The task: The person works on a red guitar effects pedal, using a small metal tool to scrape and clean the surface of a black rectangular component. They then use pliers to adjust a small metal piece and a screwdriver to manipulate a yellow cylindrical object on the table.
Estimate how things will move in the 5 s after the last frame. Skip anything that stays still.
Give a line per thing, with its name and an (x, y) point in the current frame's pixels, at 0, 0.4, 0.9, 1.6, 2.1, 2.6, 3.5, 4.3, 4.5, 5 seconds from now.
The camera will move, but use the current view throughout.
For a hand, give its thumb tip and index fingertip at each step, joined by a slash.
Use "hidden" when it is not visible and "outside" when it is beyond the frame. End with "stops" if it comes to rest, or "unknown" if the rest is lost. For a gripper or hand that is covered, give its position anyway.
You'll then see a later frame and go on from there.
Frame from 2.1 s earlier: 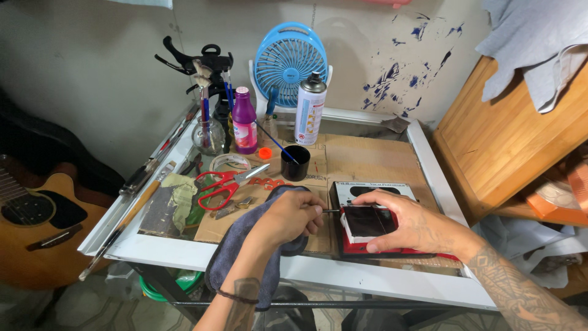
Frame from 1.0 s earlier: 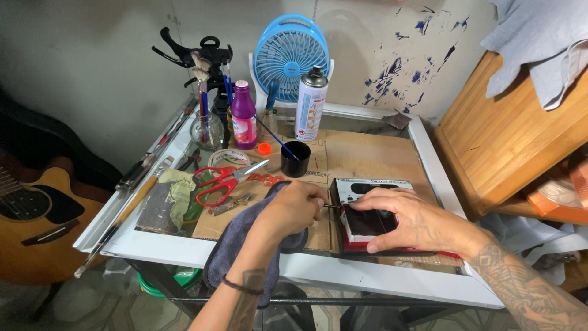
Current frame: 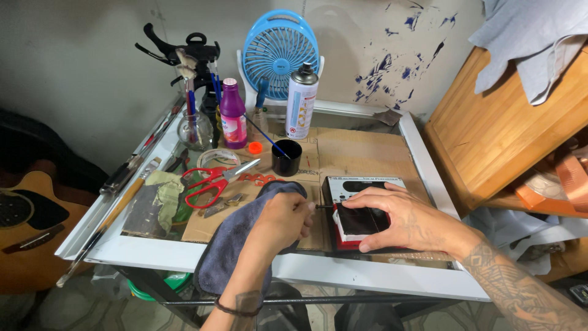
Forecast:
left hand: (312, 205)/(309, 215) (319, 206)/(319, 213) (317, 206)/(316, 211) (328, 204)/(324, 216) (328, 205)/(324, 216) (331, 205)/(326, 211) (334, 207)/(331, 203) (334, 208)/(330, 203) (328, 209)/(323, 211) (333, 209)/(330, 204)

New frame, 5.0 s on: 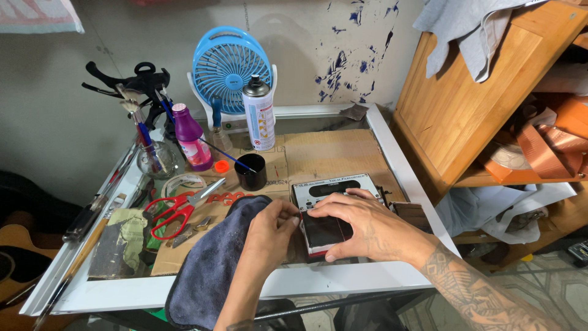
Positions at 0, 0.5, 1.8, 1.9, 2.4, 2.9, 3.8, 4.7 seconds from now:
right hand: (331, 263)/(310, 215) (334, 262)/(316, 209) (342, 256)/(327, 208) stops

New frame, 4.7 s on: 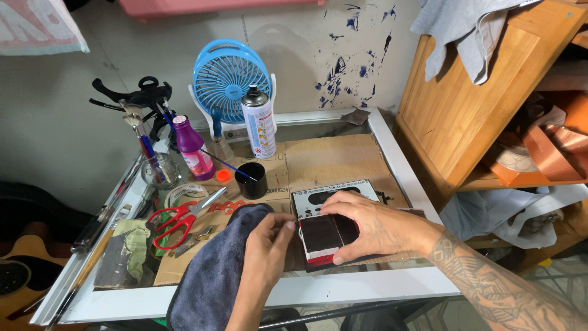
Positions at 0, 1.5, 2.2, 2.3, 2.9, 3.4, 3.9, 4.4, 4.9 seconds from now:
right hand: (337, 263)/(324, 214) (337, 263)/(325, 214) (339, 265)/(325, 214) (339, 264)/(325, 214) (337, 264)/(325, 215) (337, 262)/(325, 213) (336, 265)/(324, 214) (336, 264)/(323, 214) (370, 277)/(377, 272)

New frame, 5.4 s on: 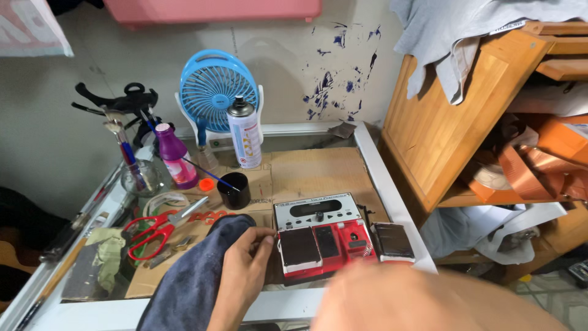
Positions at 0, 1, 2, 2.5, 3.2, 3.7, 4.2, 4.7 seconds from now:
small black metal piece: (371, 211) (371, 211) (371, 211) (371, 211) (381, 212) (366, 205) (326, 218) (306, 223)
left hand: (269, 238)/(273, 235) (278, 240)/(278, 238) (271, 233)/(273, 225) (274, 223)/(271, 222) (277, 215)/(276, 214) (284, 222)/(282, 221) (302, 224)/(300, 217) (303, 228)/(301, 221)
right hand: outside/(357, 313) (330, 276)/(318, 231) (328, 261)/(319, 227) (394, 203)/(394, 200) (387, 214)/(386, 211) (368, 205)/(370, 203) (334, 218)/(333, 215) (314, 227)/(313, 223)

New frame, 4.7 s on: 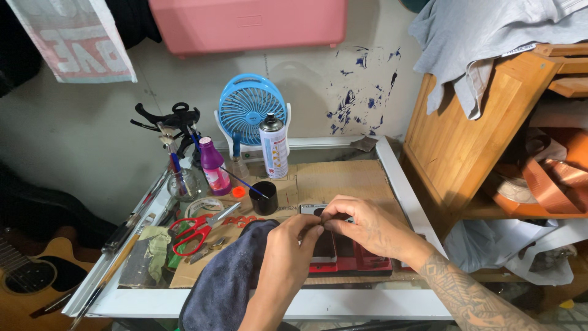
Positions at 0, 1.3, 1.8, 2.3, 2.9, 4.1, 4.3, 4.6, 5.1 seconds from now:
left hand: (320, 226)/(318, 221) (314, 223)/(317, 221) (315, 227)/(319, 232) (313, 231)/(314, 230) (301, 266)/(299, 263) (312, 280)/(311, 273) (313, 278)/(312, 271) (315, 276)/(308, 267) (317, 272)/(312, 272)
right hand: (329, 227)/(329, 224) (329, 218)/(320, 216) (320, 224)/(316, 225) (319, 229)/(320, 227) (324, 253)/(313, 238) (322, 261)/(302, 241) stops

